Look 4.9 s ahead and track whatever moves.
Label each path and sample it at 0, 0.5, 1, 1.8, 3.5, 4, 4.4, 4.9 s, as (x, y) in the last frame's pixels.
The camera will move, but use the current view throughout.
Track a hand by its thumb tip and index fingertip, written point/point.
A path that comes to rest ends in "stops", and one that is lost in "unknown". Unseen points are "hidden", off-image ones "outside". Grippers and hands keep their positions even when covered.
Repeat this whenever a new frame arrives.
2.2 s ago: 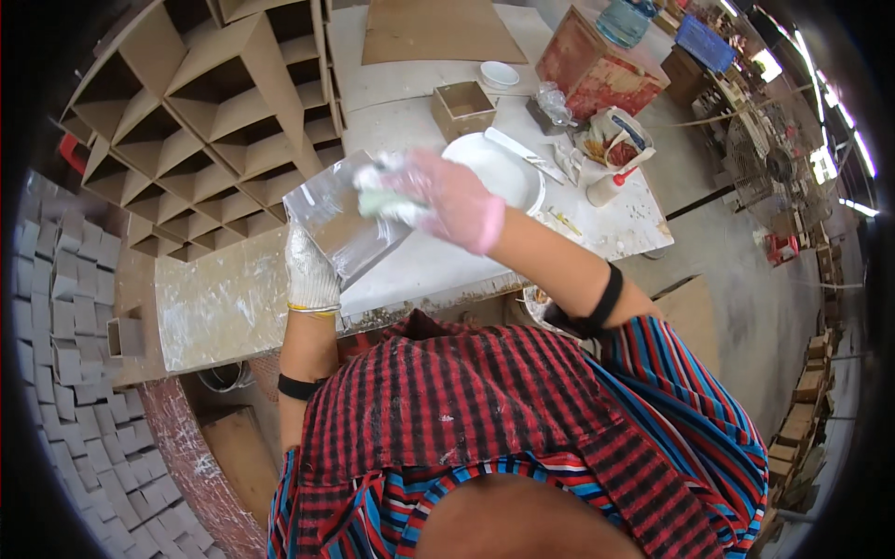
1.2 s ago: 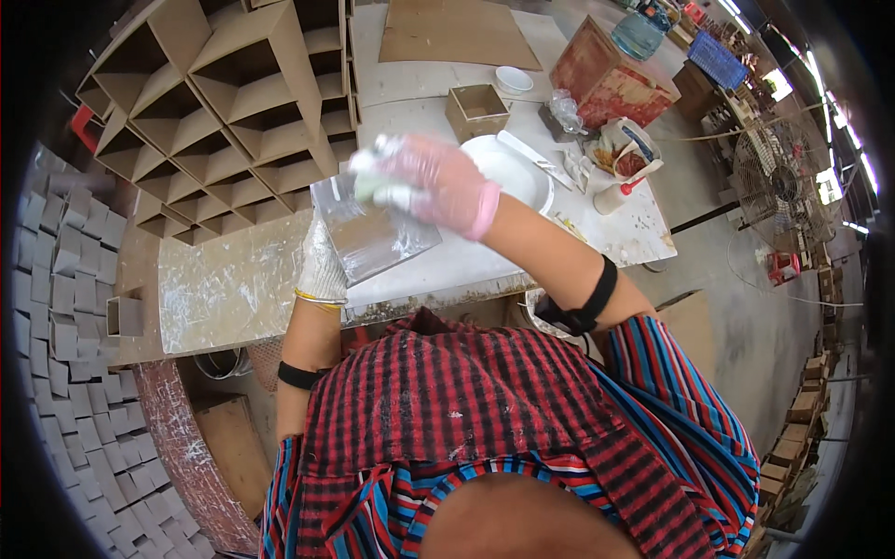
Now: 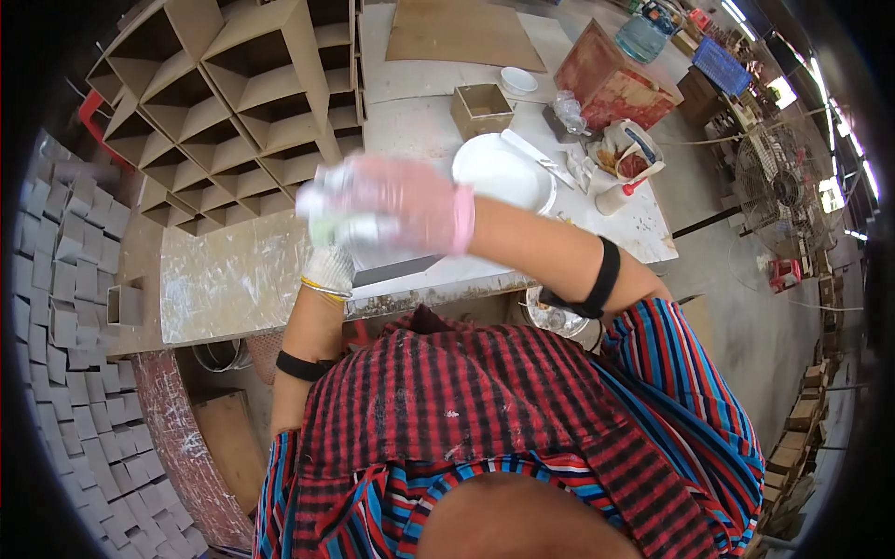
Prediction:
white-painted open box: (389, 240) (406, 232) (393, 244) (402, 234) (378, 230) (315, 276) (230, 336) (176, 359)
green cloth: (336, 224) (383, 178) (366, 211) (381, 140) (367, 125) (332, 155) (369, 268) (372, 295)
left hand: (336, 203)/(361, 195) (363, 189)/(386, 184) (349, 192)/(373, 188) (354, 193)/(383, 197) (371, 260)/(370, 249) (288, 290)/(298, 265) (191, 351)/(206, 324) (144, 367)/(154, 349)
right hand: (349, 235)/(318, 209) (385, 188)/(362, 158) (374, 219)/(344, 191) (380, 163)/(363, 116) (376, 131)/(363, 60) (330, 152)/(320, 98) (356, 264)/(349, 224) (363, 290)/(355, 256)

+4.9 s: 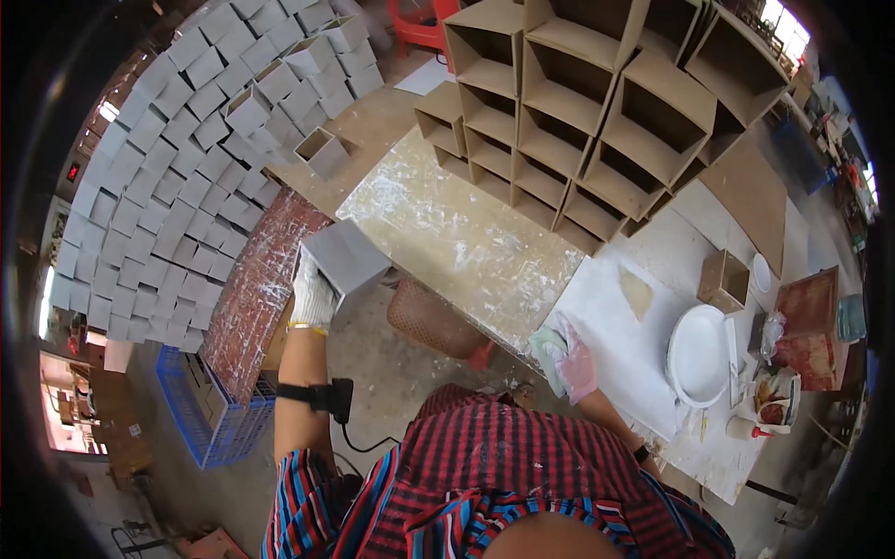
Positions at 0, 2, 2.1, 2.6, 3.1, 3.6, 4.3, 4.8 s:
white-painted open box: (345, 260) (375, 101) stops
white-painted open box: (323, 152) (323, 152) (323, 152) (339, 140) (344, 127) stops
brown fiberboard box: (442, 117) (442, 117) (442, 117) (442, 117) (442, 117) (442, 117) (442, 117) (425, 107)
green cloth: (548, 356) (413, 318) (414, 315) (412, 306) (421, 333) (465, 355) (532, 425) (641, 326)
left hand: (309, 239)/(329, 231) (325, 102)/(336, 109) (320, 112)/(330, 118) (350, 131)/(354, 133) (337, 106)/(339, 113) (314, 206)/(319, 212) (431, 122)/(442, 129) (426, 100)/(436, 104)
right hand: (546, 348)/(560, 315) (415, 304)/(446, 298) (415, 301)/(445, 294) (413, 292)/(442, 281) (423, 320)/(453, 312) (468, 347)/(495, 335) (544, 415)/(560, 405) (629, 338)/(638, 324)

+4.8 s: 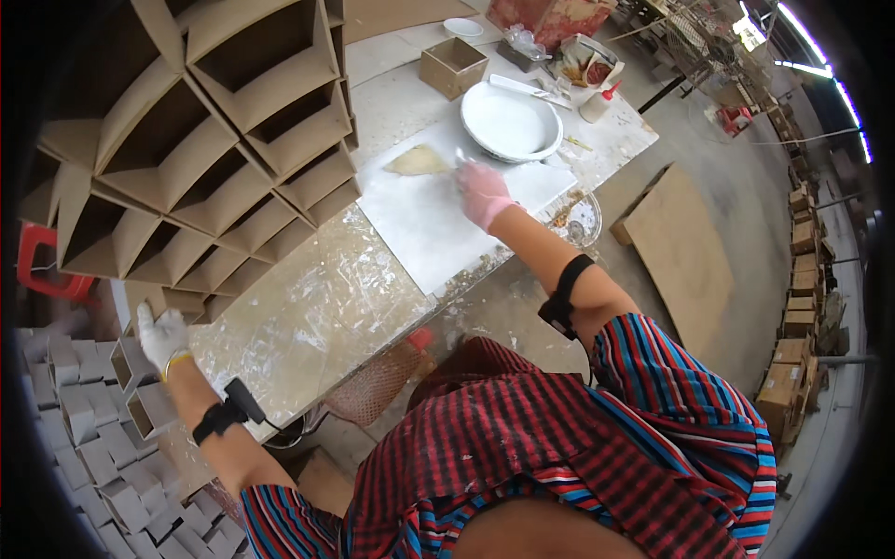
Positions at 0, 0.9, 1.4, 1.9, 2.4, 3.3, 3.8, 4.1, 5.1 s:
brown fiberboard box: (151, 303) (430, 222) (432, 211) (430, 216) (409, 240) (405, 245) (406, 243) (408, 240) (409, 234)
green cloth: (463, 173) (481, 189) stops
yellowish paint sponge: (417, 162) (492, 136) (509, 130) (529, 118) (422, 195) (385, 226) (388, 235) (398, 237) (430, 215)
left hand: (145, 298)/(153, 288) (414, 242)/(404, 230) (408, 219)/(398, 218) (406, 233)/(391, 228) (377, 268)/(374, 259) (376, 261)/(369, 248) stops
right hand: (469, 190)/(459, 175) (491, 129)/(481, 131) (509, 136)/(508, 128) (529, 116)/(523, 111) (436, 192)/(416, 179) (404, 241)/(384, 235) (392, 235)/(383, 230) (411, 259)/(397, 249) (448, 215)/(437, 211)

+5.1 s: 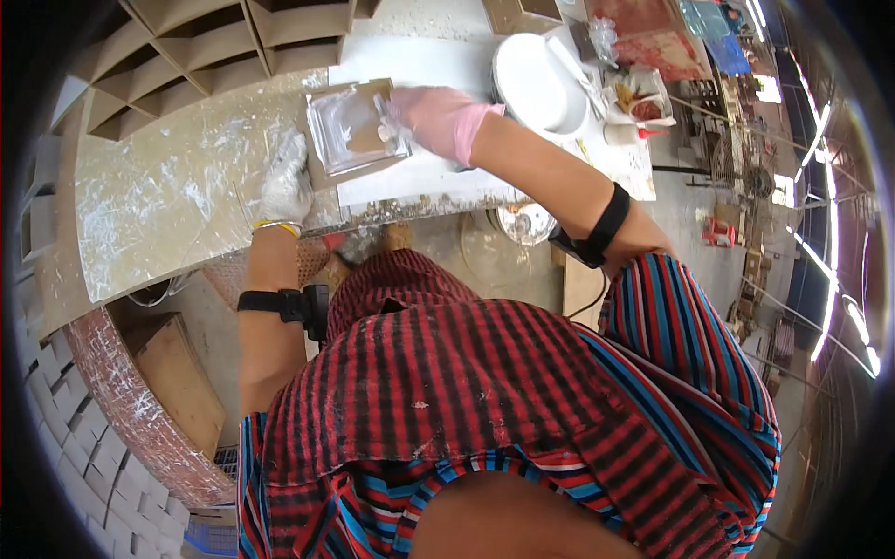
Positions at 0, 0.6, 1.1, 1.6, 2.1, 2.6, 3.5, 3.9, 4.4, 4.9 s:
brown fiberboard box: (354, 131) (356, 132) (351, 126) (320, 131) (323, 129) (350, 135) (349, 134) (355, 130) stops
yellowish paint sponge: (389, 119) (392, 118) (375, 106) (355, 103) (364, 115) (375, 94) (321, 91) (319, 83) (353, 82) (391, 96)
right hand: (409, 130)/(399, 120) (405, 142)/(407, 131) (389, 115)/(375, 100) (375, 117)/(361, 105) (387, 123)/(369, 106) (384, 112)/(377, 90) (338, 105)/(343, 82) (331, 103)/(324, 79) (377, 86)/(356, 67) (415, 100)/(402, 80)

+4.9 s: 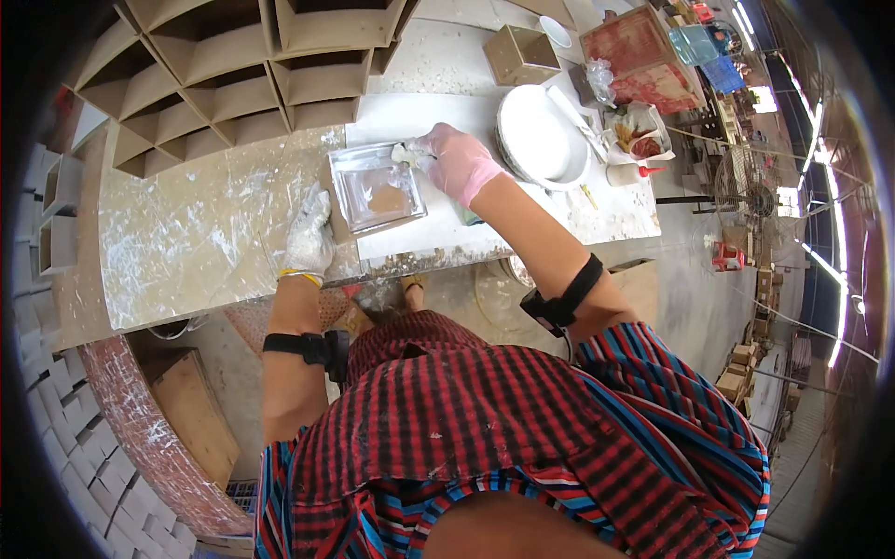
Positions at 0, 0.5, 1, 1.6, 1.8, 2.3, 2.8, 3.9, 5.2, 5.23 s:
brown fiberboard box: (376, 189) (375, 187) (378, 186) (374, 187) (382, 185) (380, 185) (378, 185) (381, 187) (342, 206) (341, 208)
green cloth: (470, 211) (470, 211) (470, 211) (470, 211) (470, 211) (470, 211) (470, 211) (470, 211) (458, 175) (457, 176)
yellowish paint sponge: (407, 154) (405, 151) (390, 159) (397, 205) (366, 166) (374, 208) (374, 205) (420, 206) (433, 124) (433, 124)
left hand: (322, 197)/(325, 182) (321, 197)/(323, 182) (325, 196)/(325, 182) (326, 195)/(325, 182) (329, 194)/(328, 182) (332, 192)/(330, 180) (332, 194)/(328, 180) (331, 192)/(329, 182) (303, 219)/(313, 205) (303, 219)/(311, 205)
right hand: (429, 157)/(416, 138) (420, 155)/(415, 145) (418, 170)/(395, 155) (424, 194)/(382, 186) (387, 180)/(371, 158) (392, 207)/(369, 192) (394, 203)/(378, 182) (437, 213)/(420, 201) (453, 194)/(463, 159) (453, 198)/(463, 161)

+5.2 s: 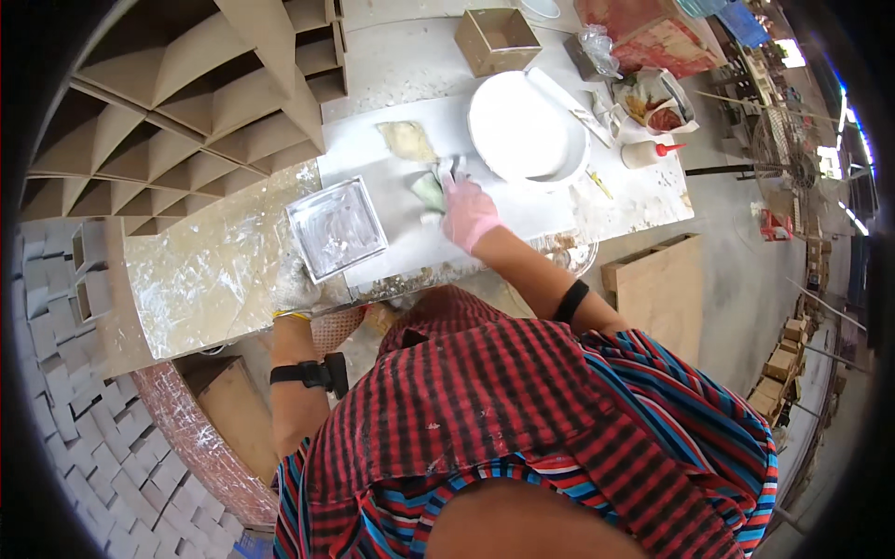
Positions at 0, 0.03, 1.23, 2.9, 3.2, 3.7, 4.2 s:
brown fiberboard box: (336, 231) (335, 233) (360, 228) (357, 234) (346, 244) (341, 266) (344, 255)
green cloth: (436, 189) (435, 190) (459, 190) stops
yellowish paint sponge: (406, 140) (406, 140) (406, 140) (406, 140) (391, 133) (321, 211) (334, 256)
left hand: (299, 250)/(308, 234) (299, 250)/(307, 234) (306, 243)/(313, 234) (312, 250)/(314, 241) (304, 265)/(313, 252) (303, 281)/(309, 264) (311, 275)/(313, 259)
right hand: (439, 206)/(447, 167) (440, 211)/(446, 169) (412, 181)/(397, 165) (374, 194)/(355, 180) (389, 142)/(389, 128) (340, 229)/(307, 217) (347, 268)/(322, 266)

